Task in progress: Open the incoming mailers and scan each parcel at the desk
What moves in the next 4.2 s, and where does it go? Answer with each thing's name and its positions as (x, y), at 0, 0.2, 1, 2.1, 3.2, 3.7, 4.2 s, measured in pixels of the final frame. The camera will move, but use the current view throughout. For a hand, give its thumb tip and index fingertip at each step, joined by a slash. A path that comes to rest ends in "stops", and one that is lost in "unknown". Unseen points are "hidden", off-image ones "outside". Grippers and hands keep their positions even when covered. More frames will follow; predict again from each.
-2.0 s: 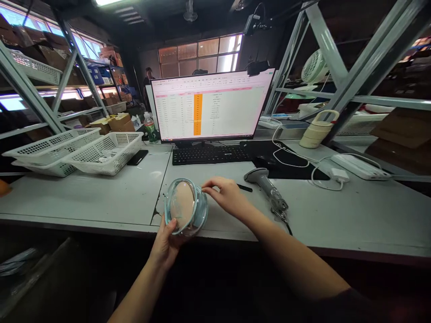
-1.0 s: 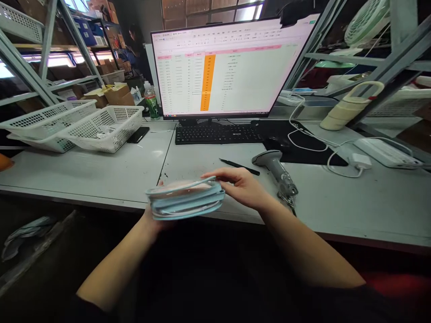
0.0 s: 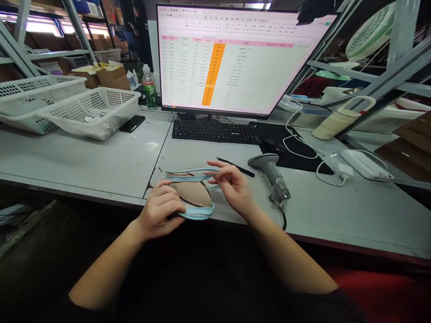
clear oval zip pouch with blue trim: (191, 193) (191, 193) (157, 168) (150, 176) stops
beige adhesive bra: (193, 194) (195, 195) (220, 170) (202, 190) (215, 192) (217, 196) (207, 216)
small white printed sachet: hidden hidden hidden hidden (240, 172) (250, 177) (226, 193)
left hand: (184, 211)/(184, 213) (189, 210)/(189, 211) (158, 182)/(161, 182) (191, 181)/(197, 175) (180, 179)/(208, 180) (184, 185)/(207, 189) (204, 200)/(220, 201)
right hand: (216, 178)/(212, 180) (210, 194)/(205, 190) (243, 162)/(236, 163) (203, 213)/(207, 183) (255, 166)/(263, 158) (268, 167)/(273, 164) (239, 178)/(231, 174)

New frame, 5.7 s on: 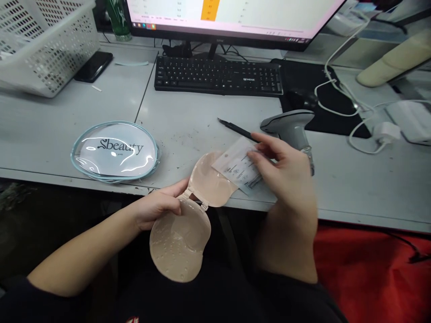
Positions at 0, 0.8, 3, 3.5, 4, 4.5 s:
clear oval zip pouch with blue trim: (116, 152) (116, 152) (116, 152) (116, 152) (116, 152) (124, 161)
beige adhesive bra: (192, 214) (191, 239) outside (135, 219) (176, 213) (218, 175)
small white printed sachet: (241, 165) (205, 192) hidden hidden hidden hidden
left hand: (179, 215)/(203, 178) (205, 205)/(207, 192) outside (89, 161)/(137, 153) (130, 173)/(163, 165) (143, 132)/(132, 124)
right hand: (250, 154)/(248, 139) (206, 176)/(196, 164) unknown

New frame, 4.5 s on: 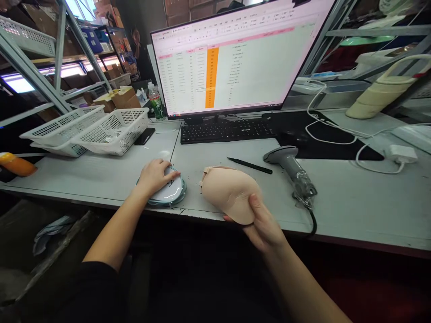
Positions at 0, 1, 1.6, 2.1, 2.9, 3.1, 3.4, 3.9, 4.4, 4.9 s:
clear oval zip pouch with blue trim: (165, 188) (179, 190) (187, 190) (204, 196) (204, 197) (192, 190) (182, 185) (179, 187) (180, 186) (172, 194)
beige adhesive bra: (230, 193) (227, 196) (224, 202) (217, 193) hidden hidden hidden hidden hidden hidden
left hand: (177, 169)/(170, 165) (175, 196)/(171, 193) (187, 200)/(185, 194) (207, 210)/(201, 199) (208, 207)/(206, 192) (195, 187)/(193, 167) (167, 166)/(172, 162) (167, 167)/(172, 162) (170, 170)/(171, 166) (171, 191)/(183, 163)
right hand: (250, 188)/(236, 185) (248, 211)/(237, 183) (233, 206)/(220, 183) (220, 201)/(212, 181) (219, 205)/(221, 215) (231, 193)/(222, 191) (201, 204)/(200, 203) (203, 196)/(199, 188) (205, 185)/(205, 187) (197, 197)/(200, 201)

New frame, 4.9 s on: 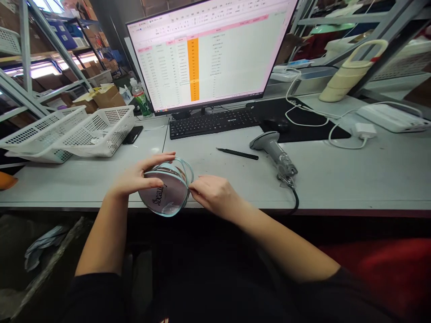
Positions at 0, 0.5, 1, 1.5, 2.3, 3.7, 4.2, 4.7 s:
clear oval zip pouch with blue trim: (166, 188) (190, 196) (190, 173) (194, 185) (182, 195) (127, 165) stops
left hand: (165, 186)/(174, 158) (165, 182)/(167, 150) (205, 188)/(179, 156) (196, 182)/(191, 156) (165, 209)/(152, 191) (154, 172)/(153, 160) (201, 155)/(204, 146) (202, 164)/(203, 155)
right hand: (191, 190)/(194, 193) (209, 160)/(205, 163) (198, 159)/(198, 162) (198, 171)/(204, 173) (197, 180)/(203, 176) (269, 121)/(273, 116) stops

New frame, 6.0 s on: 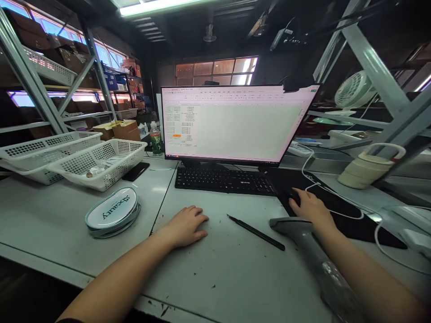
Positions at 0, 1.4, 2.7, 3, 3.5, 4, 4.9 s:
left hand: (206, 235)/(208, 220) (206, 235)/(208, 219) (210, 217)/(202, 202) (202, 197)/(191, 186) (206, 193)/(194, 178) (204, 194)/(194, 179) (201, 194)/(195, 178)

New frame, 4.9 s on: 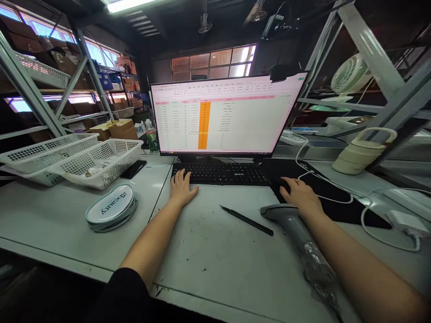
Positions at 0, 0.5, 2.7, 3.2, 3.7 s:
clear oval zip pouch with blue trim: (111, 208) (111, 208) (103, 210) (104, 211) (96, 210)
left hand: (196, 187)/(190, 173) (198, 187)/(188, 172) (93, 214)/(89, 211) (93, 214)/(89, 211) (80, 220)/(85, 207)

